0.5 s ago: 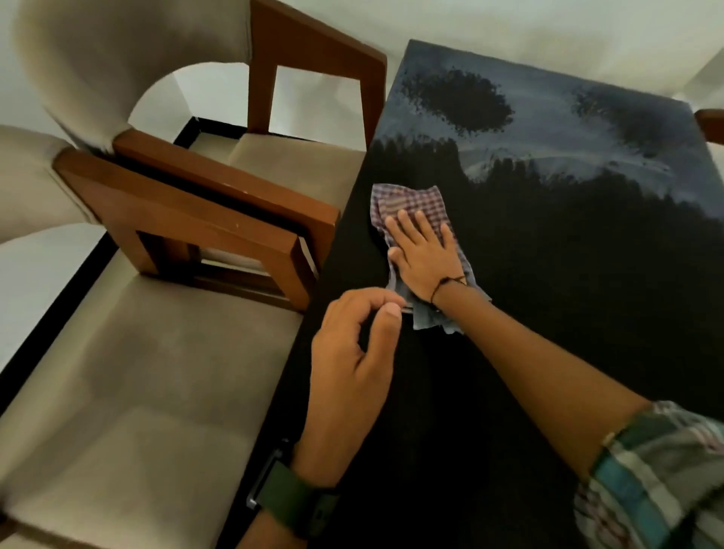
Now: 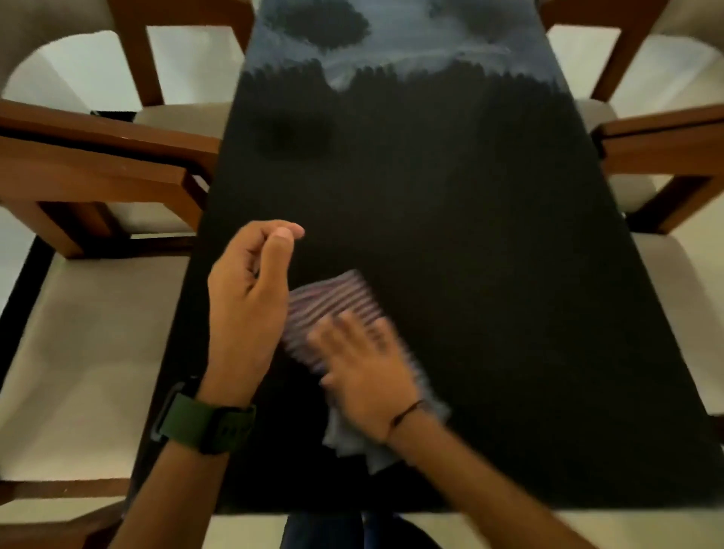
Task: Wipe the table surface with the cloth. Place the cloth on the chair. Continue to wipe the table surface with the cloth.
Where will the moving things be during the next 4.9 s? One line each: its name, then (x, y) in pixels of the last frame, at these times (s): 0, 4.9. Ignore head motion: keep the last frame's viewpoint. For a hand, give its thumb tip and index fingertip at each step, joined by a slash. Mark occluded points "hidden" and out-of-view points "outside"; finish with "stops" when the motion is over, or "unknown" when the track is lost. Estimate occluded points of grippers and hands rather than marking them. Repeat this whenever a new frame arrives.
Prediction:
purple checkered cloth: (356, 364) outside
left hand: (284, 226)/(305, 225) outside
right hand: (327, 375)/(313, 331) outside

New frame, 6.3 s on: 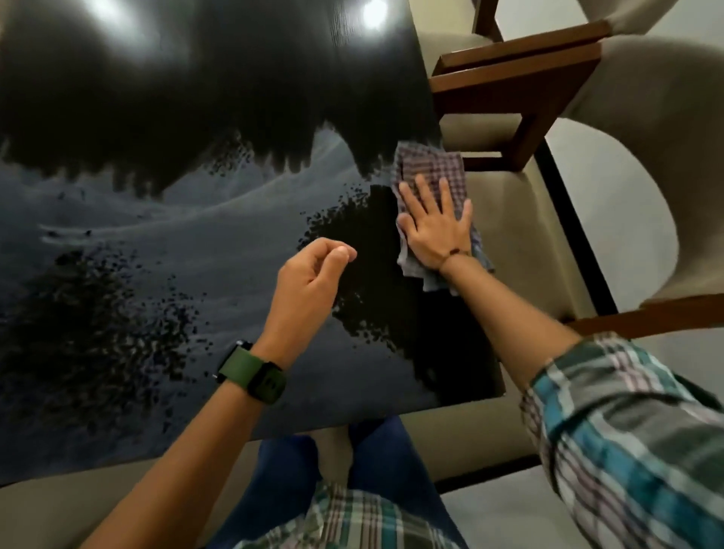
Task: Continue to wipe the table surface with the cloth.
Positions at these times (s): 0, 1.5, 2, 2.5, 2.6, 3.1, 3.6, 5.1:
purple checkered cloth: (434, 215) (416, 125) (446, 237) (463, 343) (460, 363) (388, 152) (390, 177) (321, 369)
left hand: (344, 244)/(362, 255) (388, 176)/(399, 182) (380, 175)/(393, 179) (385, 191)/(396, 201) (385, 192)/(398, 202) (359, 214)/(370, 221) (326, 252)/(321, 275) (281, 322)/(288, 316)
right hand: (402, 214)/(407, 184) (388, 119)/(393, 96) (410, 230)/(428, 200) (423, 350)/(435, 306) (426, 379)/(432, 338) (356, 157)/(366, 127) (355, 176)/(367, 144) (289, 362)/(319, 318)

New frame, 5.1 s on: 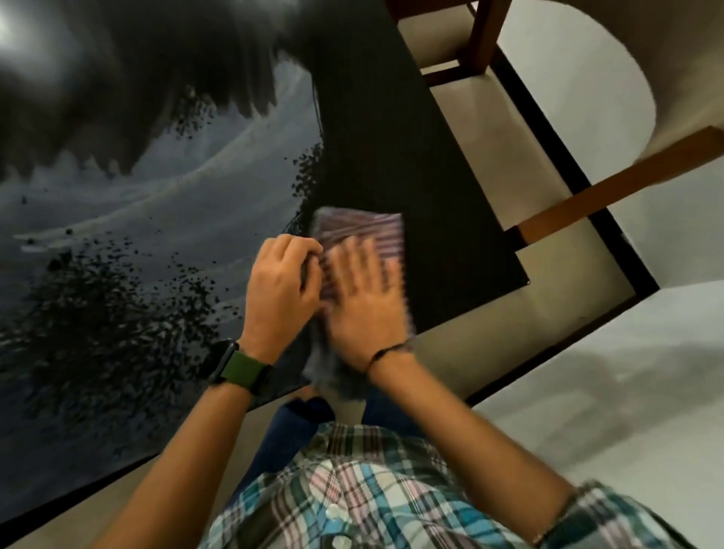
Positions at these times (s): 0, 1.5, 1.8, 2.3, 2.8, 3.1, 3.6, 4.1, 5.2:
purple checkered cloth: (359, 297) (362, 260) (303, 101) (342, 250) (310, 209) (300, 195) (295, 241) (188, 109) (292, 297)
left hand: (310, 257)/(314, 251) (271, 289)/(255, 242) (255, 284)/(256, 244) (247, 285)/(249, 257) (249, 281)/(246, 257) (246, 272)/(246, 250) (252, 284)/(256, 270) (251, 279)/(259, 276) (145, 284)/(158, 278)
right hand: (326, 299)/(341, 250) (334, 275)/(326, 228) (268, 98)/(272, 61) (325, 268)/(295, 237) (279, 222)/(260, 180) (264, 209)/(249, 165) (260, 260)/(237, 222) (151, 122)/(133, 78) (260, 328)/(233, 280)

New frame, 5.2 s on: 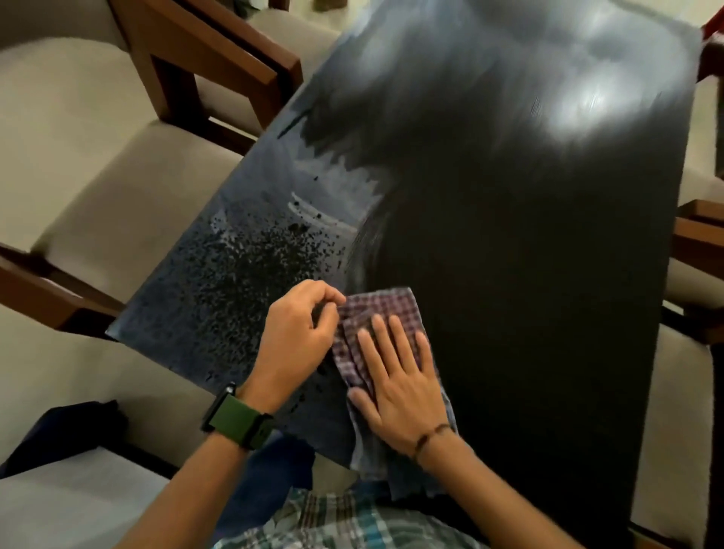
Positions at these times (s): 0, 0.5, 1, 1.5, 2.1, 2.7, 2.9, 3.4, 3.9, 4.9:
purple checkered cloth: (393, 385) (374, 167) (368, 298) (320, 133) (311, 202) (282, 199) (320, 317) (279, 164) (222, 264) (195, 306)
left hand: (332, 299)/(341, 302) (322, 288)/(333, 290) (320, 234)/(328, 239) (296, 231)/(306, 231) (253, 200)/(265, 198) (255, 222)/(268, 224) (243, 221)/(257, 221) (240, 253)/(252, 250) (209, 273)/(224, 267) (106, 241)/(124, 241)
right hand: (352, 383)/(368, 330) (340, 156)/(368, 127) (332, 293)/(344, 247) (283, 124)/(296, 91) (273, 195)/(282, 156) (248, 206)/(262, 167) (269, 332)/(282, 287) (228, 142)/(251, 134) (191, 279)/(188, 239) (137, 313)/(144, 265)

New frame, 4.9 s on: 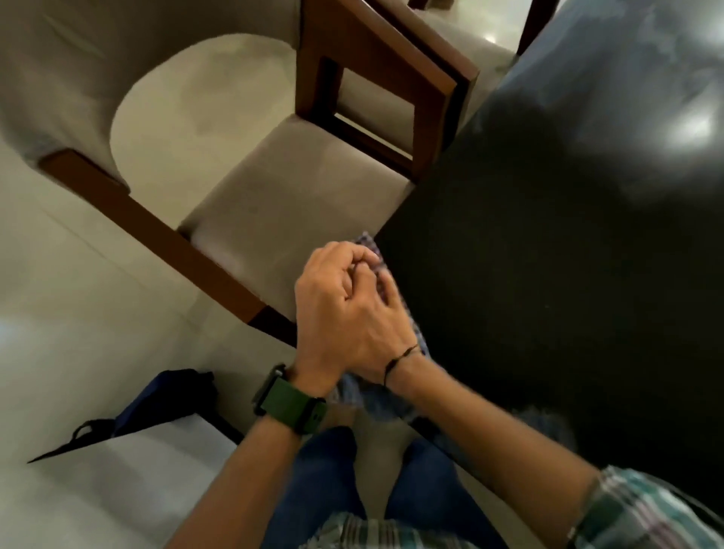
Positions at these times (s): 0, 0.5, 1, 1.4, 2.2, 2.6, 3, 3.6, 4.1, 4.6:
purple checkered cloth: (379, 323) (411, 268) (439, 397) (406, 373) (512, 463) (372, 339) outside (487, 425) outside (634, 502)
left hand: (361, 262)/(374, 262) (314, 251)/(328, 253) (390, 258)/(401, 259) (332, 256)/(344, 258) (313, 259)/(326, 258) (402, 285)/(414, 286) (477, 304)/(491, 309) (541, 335)/(554, 345) (582, 327)/(599, 334) (569, 319)/(584, 324)
right hand: (326, 322)/(333, 274) (370, 255)/(404, 215) (410, 393)/(426, 345) (371, 378)/(381, 328) (477, 471)/(473, 419) (326, 352)/(332, 312) (690, 544)/outside (448, 419)/(468, 379) outside (600, 456)/(656, 438)

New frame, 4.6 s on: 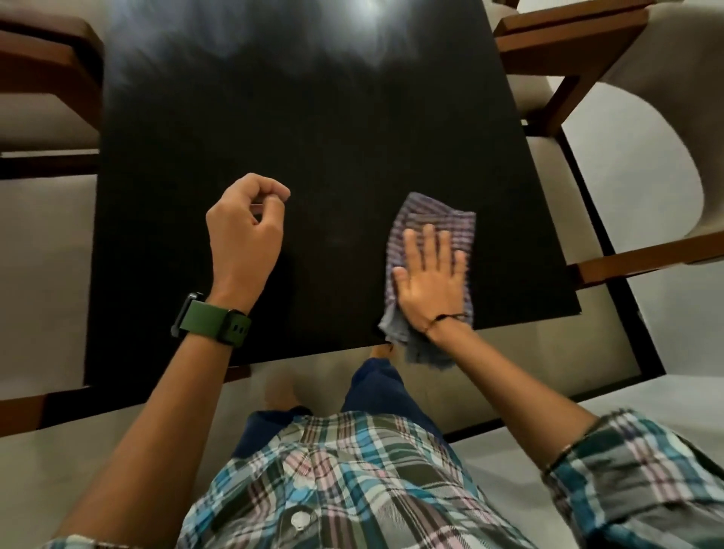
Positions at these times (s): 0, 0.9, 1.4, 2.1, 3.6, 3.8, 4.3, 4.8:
purple checkered cloth: (430, 275) (475, 154) (241, 222) (238, 147) outside outside (259, 16) outside
left hand: (274, 193)/(288, 189) (257, 188)/(270, 178) (208, 119)/(222, 108) (144, 40)/(155, 39) outside outside outside outside
right hand: (399, 267)/(415, 228) (449, 138)/(461, 114) (204, 244)/(174, 203) (194, 161)/(177, 133) outside outside (234, 36)/(234, 5) outside

